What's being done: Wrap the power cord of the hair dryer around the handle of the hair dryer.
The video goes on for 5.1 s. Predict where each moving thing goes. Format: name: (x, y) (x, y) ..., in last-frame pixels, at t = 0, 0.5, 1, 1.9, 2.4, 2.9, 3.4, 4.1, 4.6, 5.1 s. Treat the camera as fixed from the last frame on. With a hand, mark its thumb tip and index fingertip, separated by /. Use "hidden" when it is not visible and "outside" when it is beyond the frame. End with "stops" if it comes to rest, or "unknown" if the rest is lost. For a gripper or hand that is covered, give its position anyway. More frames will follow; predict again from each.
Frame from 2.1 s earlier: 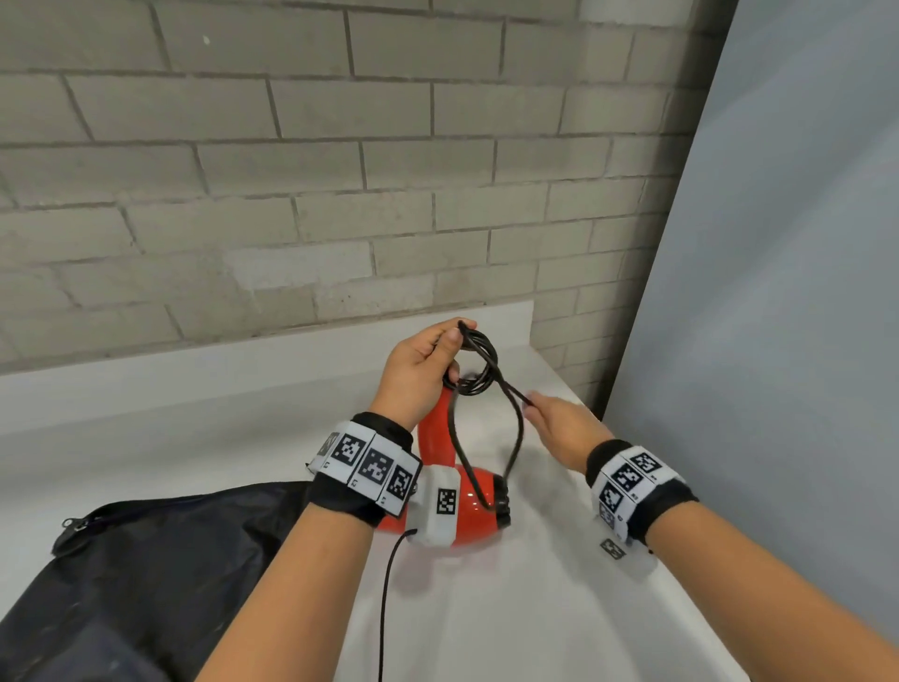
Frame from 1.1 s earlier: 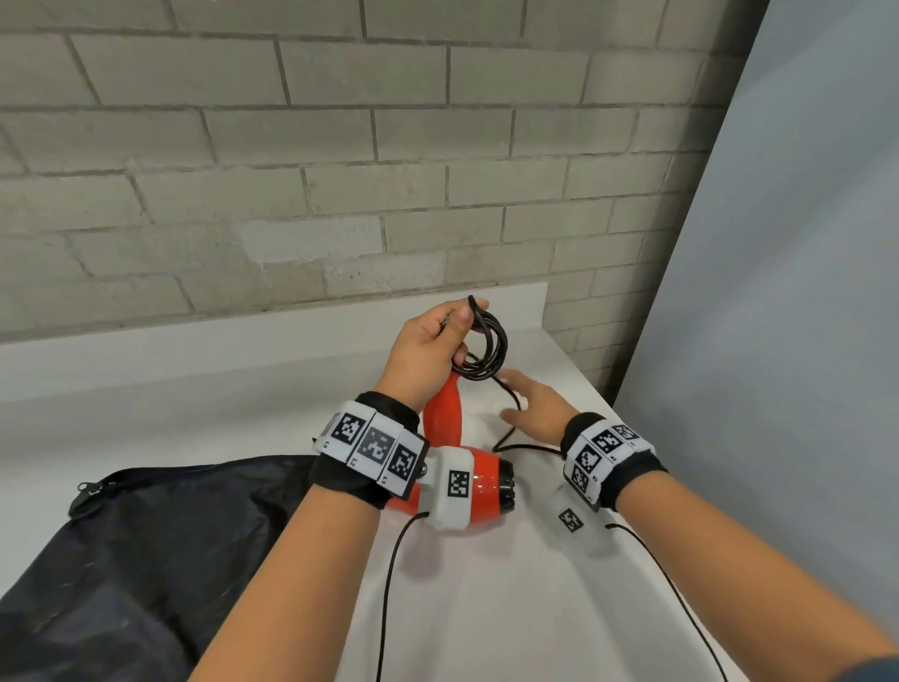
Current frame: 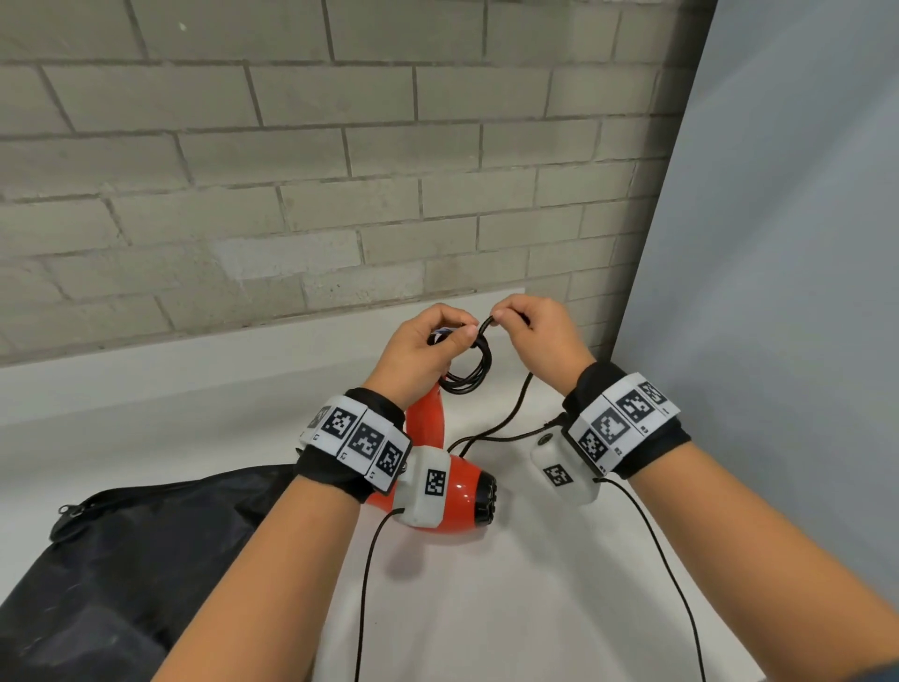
left hand: (474, 326)/(477, 323) (477, 325)/(491, 322) (476, 322)/(492, 312) (448, 306)/(465, 303) (448, 306)/(461, 302) (463, 311)/(476, 304) (450, 308)/(464, 297) (447, 311)/(465, 316) (469, 326)/(474, 326) (474, 335)/(483, 314)
right hand: (499, 306)/(488, 316) (537, 289)/(513, 320) (565, 439)/(536, 427) (585, 340)/(559, 348) (475, 341)/(469, 344) (466, 338)/(452, 294) (557, 448)/(545, 444) (492, 432)/(480, 412) (505, 311)/(492, 324) (481, 290)/(464, 291)

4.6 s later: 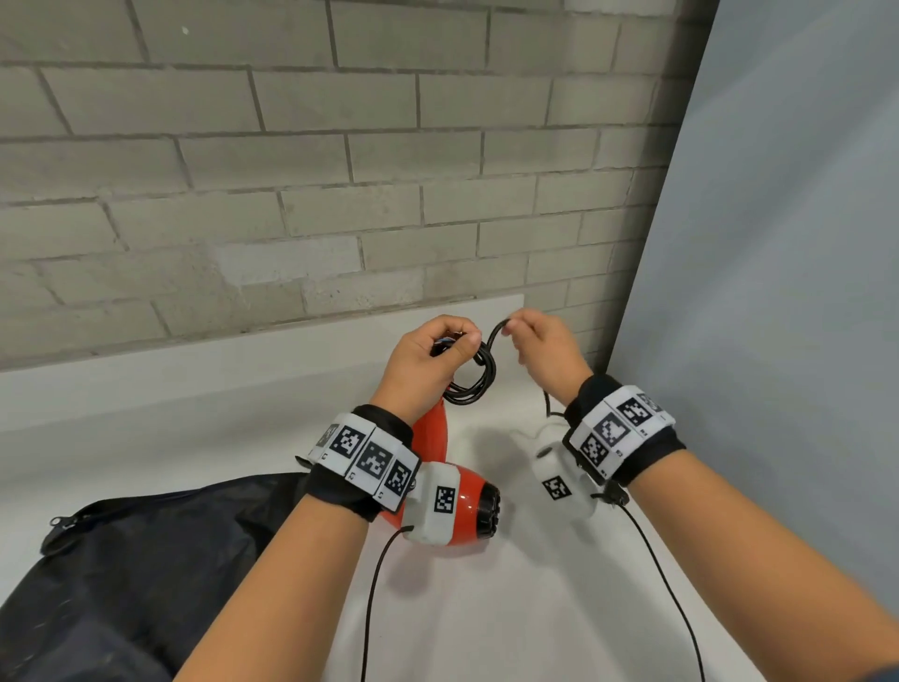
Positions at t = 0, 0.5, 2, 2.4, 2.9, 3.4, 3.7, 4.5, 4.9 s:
left hand: (476, 334)/(481, 334) (481, 343)/(489, 321) (480, 321)/(492, 320) (473, 326)/(482, 304) (461, 321)/(474, 299) (459, 325)/(479, 327) (460, 328)/(481, 313) (483, 335)/(493, 342) (494, 354)/(501, 316)
right hand: (510, 318)/(497, 331) (489, 298)/(472, 299) (485, 354)/(484, 348) (483, 351)/(472, 335) (508, 424)/(500, 398) (523, 423)/(515, 434) (484, 400)/(469, 366) (521, 297)/(512, 316) (506, 280)/(492, 286)

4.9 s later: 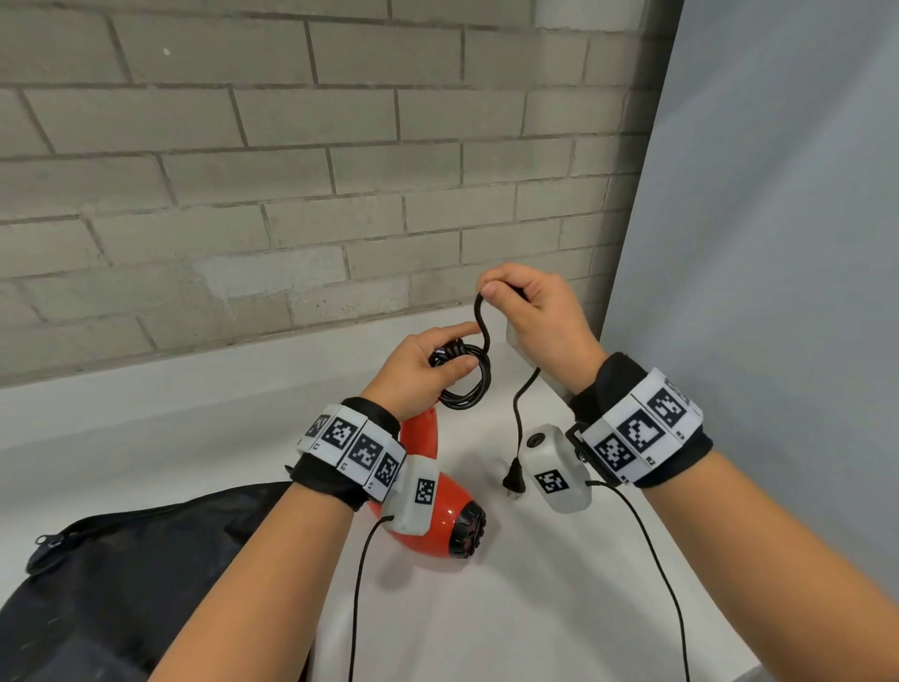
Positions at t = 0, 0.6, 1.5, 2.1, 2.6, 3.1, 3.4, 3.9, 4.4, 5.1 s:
left hand: (475, 356)/(481, 319) (491, 361)/(507, 333) (472, 350)/(467, 341) (465, 345)/(473, 329) (455, 328)/(468, 321) (457, 330)/(473, 327) (458, 330)/(474, 321) (446, 323)/(463, 318) (450, 335)/(463, 347) (466, 352)/(477, 329)
right hand: (483, 285)/(470, 291) (492, 273)/(479, 276) (485, 465)/(501, 436) (508, 418)/(502, 414) (479, 355)/(494, 340) (455, 356)/(478, 347) (461, 364)/(464, 349) (482, 426)/(470, 397) (480, 422)/(468, 431) (478, 337)/(471, 347)

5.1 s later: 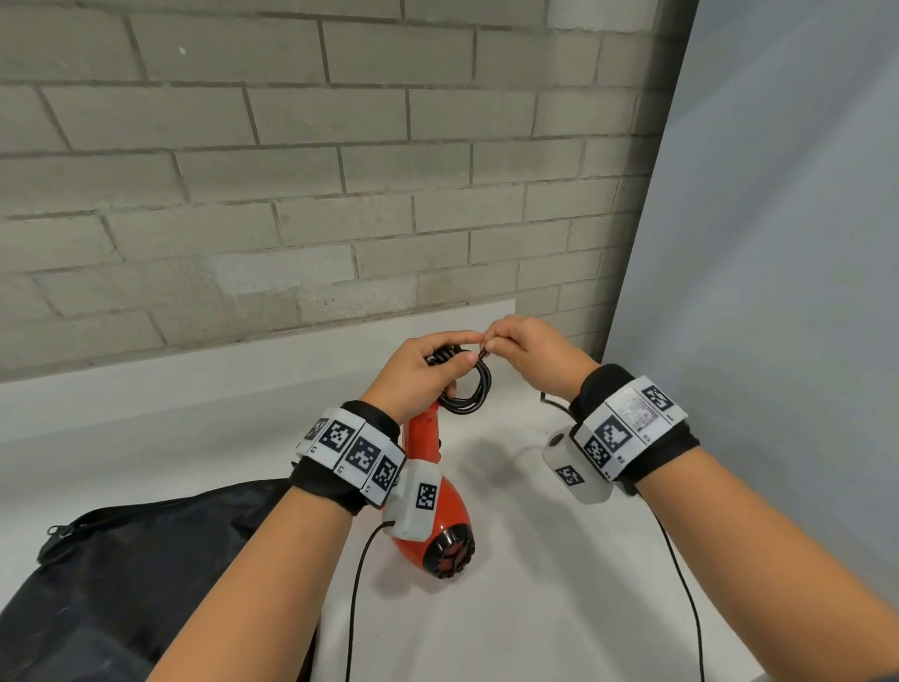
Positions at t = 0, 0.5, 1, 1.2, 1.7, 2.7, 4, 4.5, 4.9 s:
left hand: (474, 352)/(486, 329) (482, 354)/(491, 344) (482, 341)/(489, 335) (480, 337)/(486, 332) (476, 330)/(490, 331) (471, 337)/(490, 330) (488, 359)/(494, 340) (456, 339)/(465, 333) (445, 335)/(457, 331)
right hand: (486, 337)/(479, 347) (488, 324)/(477, 327) (567, 472)/(564, 471) (565, 449)/(571, 461) (496, 362)/(510, 353) (540, 451)/(533, 467) (520, 310)/(509, 323) (537, 395)/(539, 408) (552, 451)/(543, 459)

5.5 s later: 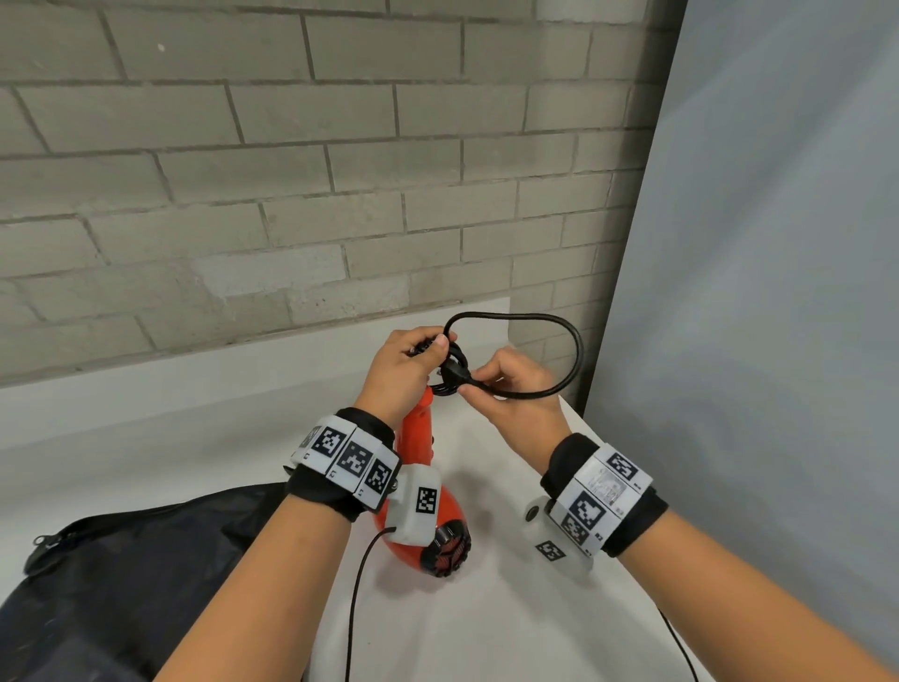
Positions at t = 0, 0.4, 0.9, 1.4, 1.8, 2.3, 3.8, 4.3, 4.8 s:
left hand: (446, 333)/(459, 333) (484, 354)/(497, 354) (468, 347)/(488, 345) (473, 351)/(488, 352) (486, 358)/(489, 341) (483, 349)/(490, 345) (438, 317)/(455, 315) (439, 317)/(463, 324) (451, 323)/(471, 316)
right hand: (461, 389)/(472, 388) (475, 355)/(479, 345) (537, 448)/(524, 464) (472, 399)/(452, 403) (521, 329)/(507, 345) (526, 359)/(523, 372) (471, 361)/(482, 359) (473, 360)/(488, 366) (470, 349)/(462, 329)

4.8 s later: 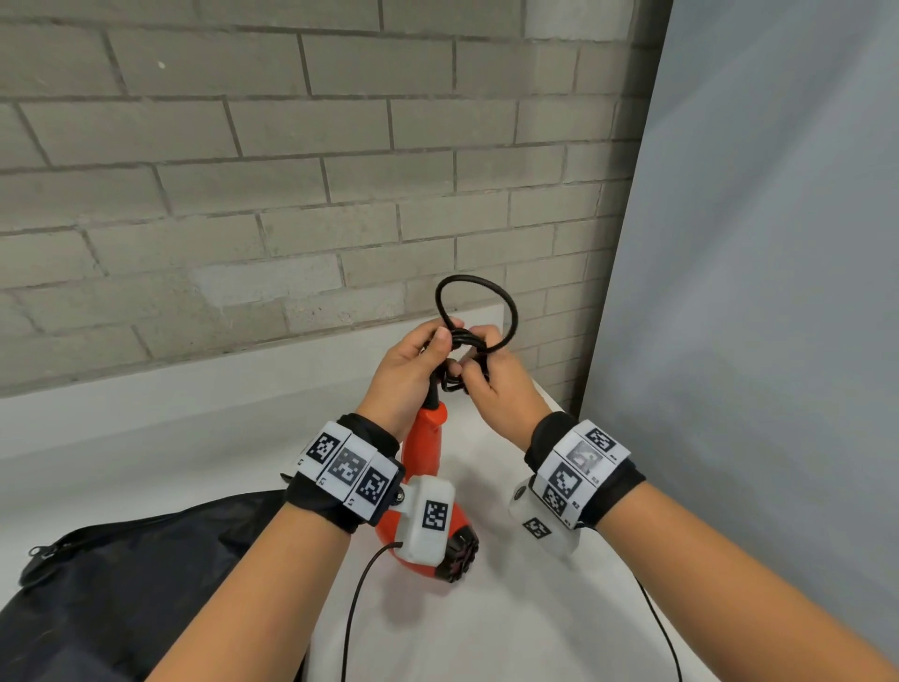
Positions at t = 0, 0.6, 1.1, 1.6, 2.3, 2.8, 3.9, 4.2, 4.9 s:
left hand: (445, 329)/(465, 322) (444, 316)/(464, 330) (485, 358)/(496, 331) (477, 353)/(486, 345) (457, 332)/(470, 329) (491, 351)/(503, 353) (484, 367)/(486, 355) (497, 377)/(504, 357) (475, 352)/(479, 351)
right hand: (464, 354)/(456, 335) (488, 422)/(478, 432) (543, 307)/(535, 325) (533, 308)/(524, 315) (510, 376)/(518, 368) (474, 376)/(488, 355) (534, 328)/(526, 329) (524, 322)/(513, 330) (524, 404)/(518, 410)

